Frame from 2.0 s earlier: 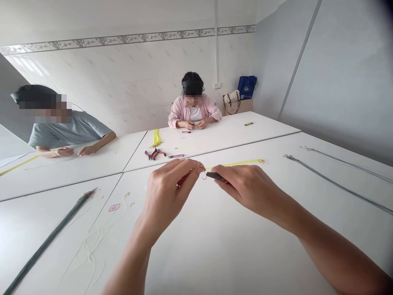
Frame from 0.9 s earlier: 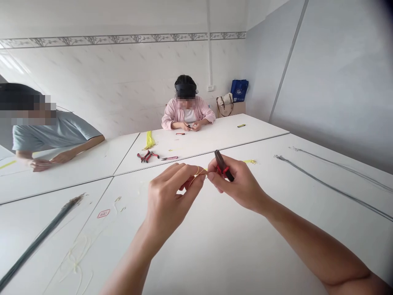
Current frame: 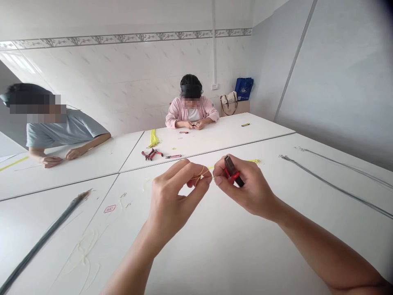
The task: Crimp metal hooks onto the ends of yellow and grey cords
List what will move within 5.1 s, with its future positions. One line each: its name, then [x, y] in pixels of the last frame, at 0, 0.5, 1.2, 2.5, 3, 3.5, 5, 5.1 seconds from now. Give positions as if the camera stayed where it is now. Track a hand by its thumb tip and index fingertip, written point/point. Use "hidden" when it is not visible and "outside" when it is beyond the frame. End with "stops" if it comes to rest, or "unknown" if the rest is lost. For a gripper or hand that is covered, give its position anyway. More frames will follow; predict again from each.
red and black pliers: [233, 172] [240, 146] [261, 152] hidden hidden [277, 155] hidden [278, 155]
yellow cord with hook: [202, 174] [159, 145] [207, 166] hidden hidden hidden hidden hidden
left hand: [201, 176]/[205, 183] [148, 144]/[163, 148] [156, 167]/[159, 172] [126, 176]/[128, 171] [121, 200]/[122, 199] [127, 193]/[123, 192] [129, 192]/[125, 192] [127, 190]/[124, 189]
right hand: [215, 177]/[223, 183] [227, 149]/[233, 152] [257, 157]/[259, 158] unknown

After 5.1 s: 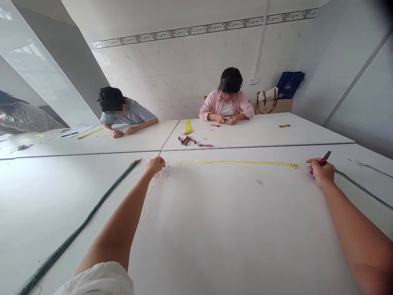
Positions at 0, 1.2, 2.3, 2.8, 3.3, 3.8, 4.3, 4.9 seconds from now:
red and black pliers: [322, 161] [313, 162] [271, 159] [317, 137] [335, 144] [310, 140] [294, 157] [294, 159]
yellow cord with hook: [154, 182] [126, 124] [249, 158] [226, 137] [224, 134] [220, 155] [249, 148] [245, 151]
left hand: [167, 163]/[164, 162] [126, 75]/[136, 94] [240, 158]/[242, 161] [197, 132]/[219, 145] [223, 139]/[232, 132] [234, 158]/[245, 186] [258, 158]/[270, 156] [257, 159]/[263, 164]
right hand: [313, 164]/[307, 163] [306, 162]/[302, 164] [253, 157]/[257, 163] [291, 135]/[298, 144] [299, 143]/[306, 154] [283, 140]/[291, 149] [267, 157]/[275, 167] [269, 160]/[276, 172]

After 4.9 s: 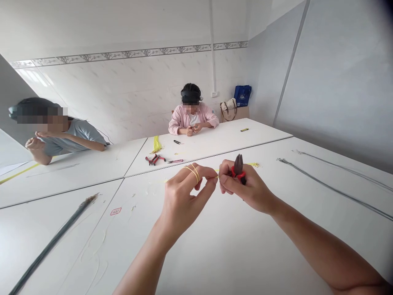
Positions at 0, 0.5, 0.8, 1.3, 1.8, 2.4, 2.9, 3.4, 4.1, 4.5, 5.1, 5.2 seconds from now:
red and black pliers: [238, 171] [235, 177] [229, 174] [228, 175] [230, 175] [229, 176] [230, 178] [229, 180] [229, 176] [228, 179] stops
yellow cord with hook: [196, 172] [188, 169] [191, 170] [191, 171] [191, 170] [191, 172] [192, 173] [189, 173] [182, 169] [183, 170] stops
left hand: [209, 177]/[213, 183] [205, 177]/[209, 183] [204, 175]/[209, 182] [205, 175]/[209, 183] [203, 176]/[209, 183] [205, 176]/[210, 183] [205, 178]/[210, 183] [199, 176]/[207, 181] stops
right hand: [218, 177]/[228, 187] [224, 175]/[228, 183] [230, 170]/[231, 175] [230, 172]/[234, 179] [232, 171]/[234, 178] [231, 174]/[234, 181] [229, 178]/[235, 184] [230, 177]/[233, 184] [228, 176]/[231, 182] [226, 178]/[233, 184] [228, 179]/[236, 185] [227, 180]/[236, 185]

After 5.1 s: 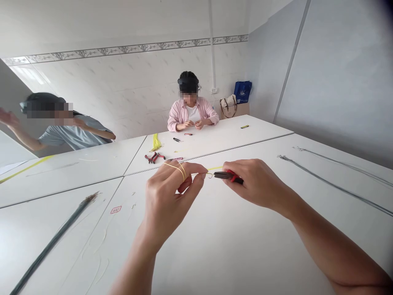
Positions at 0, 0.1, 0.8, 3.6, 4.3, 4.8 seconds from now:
red and black pliers: [229, 176] [228, 177] [227, 177] [266, 237] [212, 217] [213, 217]
yellow cord with hook: [182, 171] [184, 171] [186, 171] [147, 159] [170, 166] [172, 167]
left hand: [199, 173]/[205, 176] [199, 174]/[205, 177] [201, 173]/[207, 177] [170, 162]/[173, 166] [191, 172]/[192, 178] [193, 173]/[195, 181]
right hand: [229, 177]/[237, 183] [228, 178]/[237, 183] [226, 179]/[237, 186] [220, 245]/outside [203, 201]/[210, 238] [204, 198]/[214, 237]

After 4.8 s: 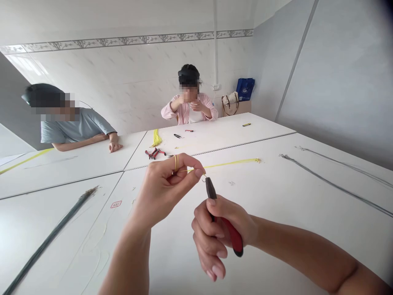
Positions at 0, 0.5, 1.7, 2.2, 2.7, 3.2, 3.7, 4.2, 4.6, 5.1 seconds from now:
red and black pliers: [217, 214] [214, 212] [215, 212] [214, 208] [215, 206] [215, 207] [216, 207] [214, 196] [222, 177] [236, 149]
yellow cord with hook: [176, 162] [174, 160] [175, 161] [181, 159] [183, 159] [182, 159] [178, 158] [172, 157] [184, 160] [176, 150]
left hand: [198, 169]/[199, 177] [192, 168]/[193, 176] [191, 168]/[195, 173] [192, 163]/[196, 169] [194, 162]/[196, 169] [193, 163]/[196, 169] [192, 164]/[195, 169] [188, 164]/[190, 169] [197, 167]/[200, 169] [176, 150]/[182, 159]
right hand: [209, 195]/[217, 234] [203, 197]/[215, 232] [202, 200]/[219, 232] [199, 192]/[216, 222] [200, 190]/[216, 220] [200, 190]/[217, 221] [199, 190]/[216, 219] [197, 185]/[216, 211] [207, 169]/[204, 180] [223, 146]/[228, 150]

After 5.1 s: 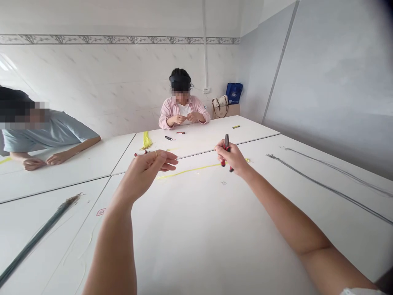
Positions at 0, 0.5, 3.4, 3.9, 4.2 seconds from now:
red and black pliers: [227, 150] [250, 150] [264, 156] [260, 160] [258, 163]
yellow cord with hook: [169, 152] [201, 168] hidden hidden hidden
yellow cord with hook: hidden hidden [103, 156] [154, 148] [176, 153]
left hand: [169, 152]/[175, 161] [166, 164]/[170, 172] [103, 160]/[101, 158] [155, 149]/[158, 148] [177, 155]/[180, 154]
right hand: [215, 147]/[219, 151] [245, 154]/[248, 156] [253, 154]/[255, 152] unknown

